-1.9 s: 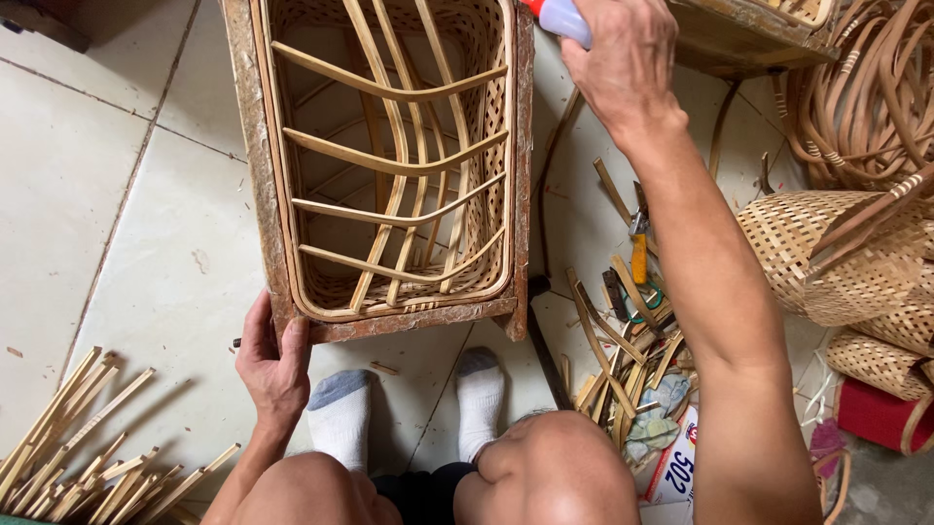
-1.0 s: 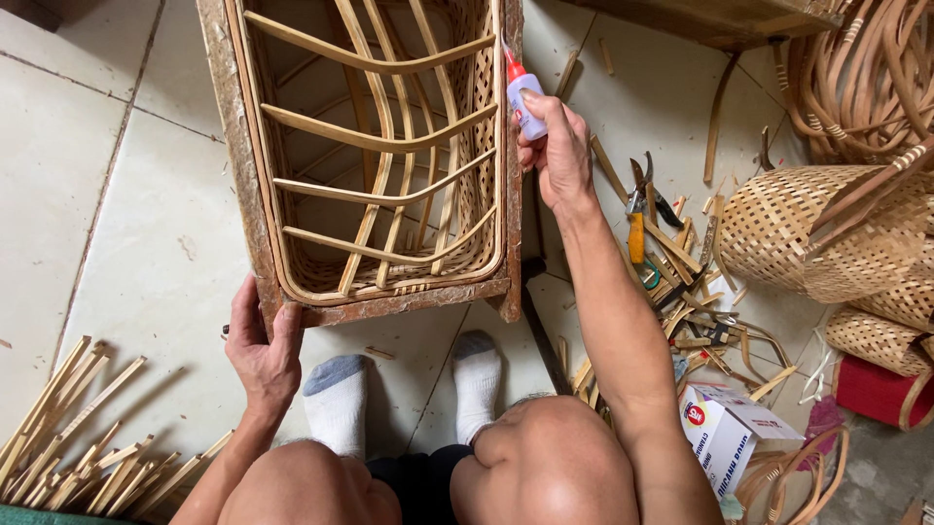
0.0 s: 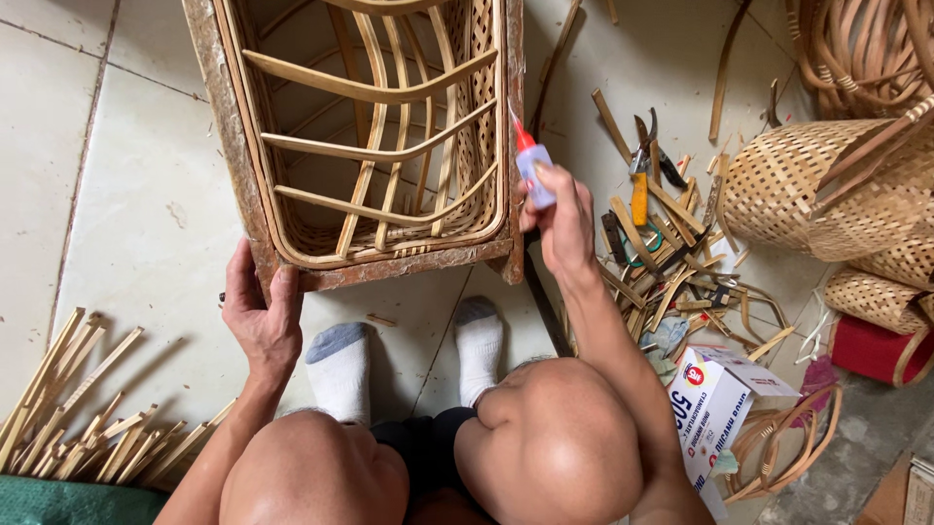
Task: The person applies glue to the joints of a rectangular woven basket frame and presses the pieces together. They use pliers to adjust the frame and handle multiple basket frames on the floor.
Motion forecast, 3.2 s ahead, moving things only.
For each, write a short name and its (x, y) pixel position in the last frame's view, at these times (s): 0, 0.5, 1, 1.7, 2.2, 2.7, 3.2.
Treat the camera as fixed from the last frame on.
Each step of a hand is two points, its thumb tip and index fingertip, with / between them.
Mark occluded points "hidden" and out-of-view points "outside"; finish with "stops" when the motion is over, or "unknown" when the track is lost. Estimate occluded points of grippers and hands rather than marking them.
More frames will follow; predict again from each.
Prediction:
woven basket in rectangular wooden mould: (371, 85) (376, 106) (380, 142) (377, 153) (385, 171) (385, 175) (385, 180)
small glue bottle with red nozzle: (534, 172) (532, 199) (560, 251) (534, 254) (532, 247) (523, 253) (487, 262)
left hand: (286, 266)/(252, 231) (283, 263)/(250, 229) (282, 258)/(250, 221) (278, 257)/(248, 223) (291, 254)/(247, 212) stops
right hand: (549, 168)/(527, 172) (550, 193)/(527, 204) (546, 270)/(560, 253) (534, 254)/(535, 267) (538, 262)/(541, 228) (535, 264)/(529, 236) (502, 274)/(494, 249)

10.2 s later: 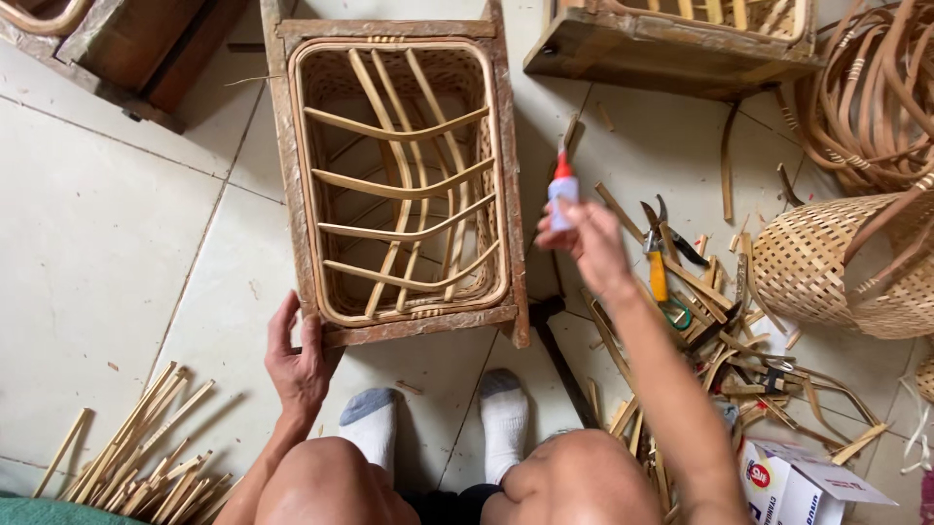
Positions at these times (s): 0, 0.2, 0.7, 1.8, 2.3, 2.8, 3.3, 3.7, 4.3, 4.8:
woven basket in rectangular wooden mould: (401, 178) (418, 194) (415, 174) (415, 173) (398, 174) (396, 173) (349, 166) (334, 165) (330, 162) (338, 161)
small glue bottle with red nozzle: (562, 198) (562, 251) (546, 211) (623, 195) (657, 171) (632, 150) stops
left hand: (314, 322)/(294, 297) (326, 333)/(305, 308) (348, 357)/(323, 329) (337, 354)/(322, 338) (339, 361)/(323, 339) (327, 357)/(304, 339) (175, 308)/(153, 293) (264, 308)/(290, 294) (278, 292)/(294, 282) (276, 284)/(269, 271)
right hand: (563, 207)/(549, 204) (559, 245)/(541, 246) (541, 202)/(524, 217) (600, 194)/(610, 185) (639, 169)/(656, 162) (580, 223)/(589, 203) (432, 339)/(426, 297) (492, 182)/(487, 156) (560, 104)/(576, 73) (654, 127)/(696, 123)

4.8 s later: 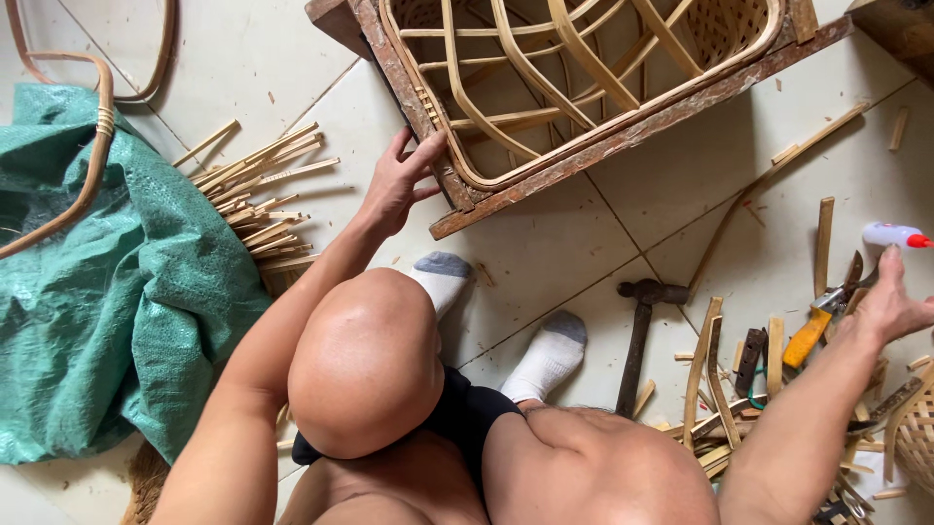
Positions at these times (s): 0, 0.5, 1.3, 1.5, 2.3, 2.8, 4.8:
woven basket in rectangular wooden mould: (569, 55) (577, 74) (544, 77) (529, 78) (529, 82) (530, 75) (526, 51)
small glue bottle with red nozzle: (892, 235) (916, 249) (425, 165) (366, 137) (312, 106) (333, 87) hidden
left hand: (428, 139)/(424, 129) (435, 149)/(437, 148) (434, 156)/(417, 147) (436, 163)/(419, 153) (447, 165)/(430, 155) (451, 166)/(434, 154) (449, 174)/(426, 152)
right hand: (896, 247)/outside (908, 234)/(921, 236) (488, 205)/(523, 193) (461, 186)/(497, 179) (462, 161)/(500, 167) (451, 131)/(488, 134) unknown

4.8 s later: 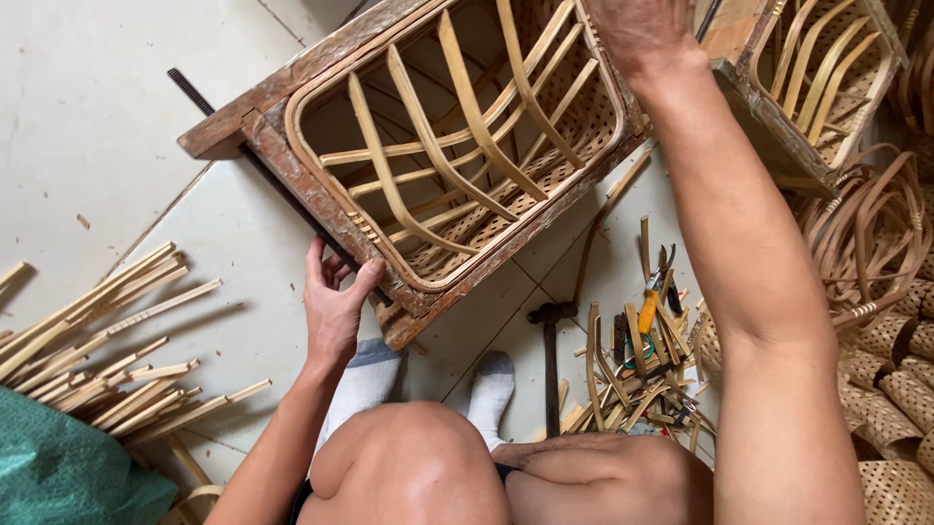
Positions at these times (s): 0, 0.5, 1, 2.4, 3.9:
woven basket in rectangular wooden mould: (452, 139) (452, 129) (446, 135) (511, 161) (468, 151)
small glue bottle with red nozzle: hidden hidden (674, 26) (682, 315) (668, 299)
left hand: (379, 265)/(324, 231) (376, 267)/(323, 229) (371, 270)/(320, 234) (444, 357)/(383, 288) (356, 341)/(261, 302)

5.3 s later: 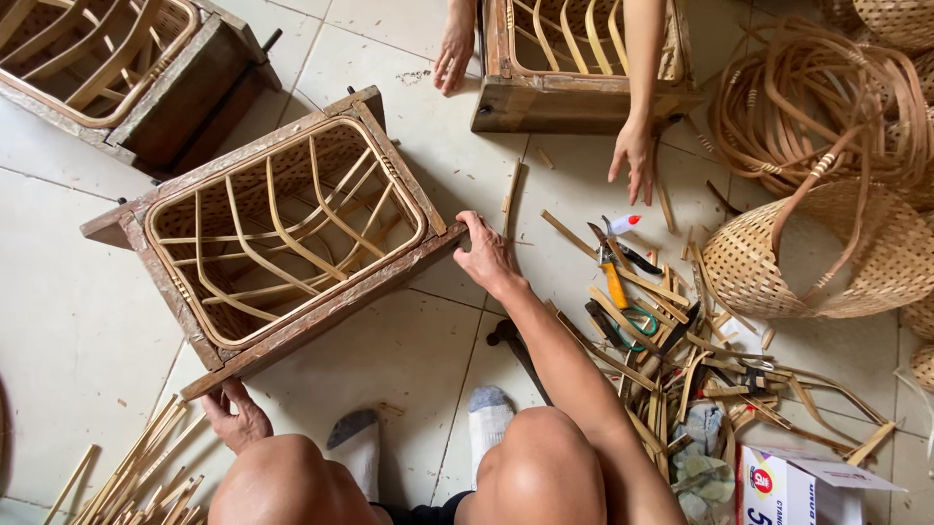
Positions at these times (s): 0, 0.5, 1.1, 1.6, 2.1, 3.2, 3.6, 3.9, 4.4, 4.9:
woven basket in rectangular wooden mould: (285, 233) (289, 226) (307, 225) (248, 281) (187, 275) (290, 283) stops
small glue bottle with red nozzle: (623, 225) (623, 225) (623, 225) (623, 225) (623, 225) (538, 263) (601, 273) stops
left hand: (231, 375)/(217, 371) (199, 395)/(175, 380) (159, 372)/(170, 358) outside/(52, 428) (214, 355)/(135, 384) (248, 312)/(170, 300) unknown
right hand: (461, 249)/(462, 217) (463, 243)/(466, 218) (463, 246)/(464, 221) (388, 354)/(392, 320) (318, 383)/(331, 350) (510, 272)/(523, 261) (548, 278)/(577, 260) (709, 416)/(718, 414) outside outside

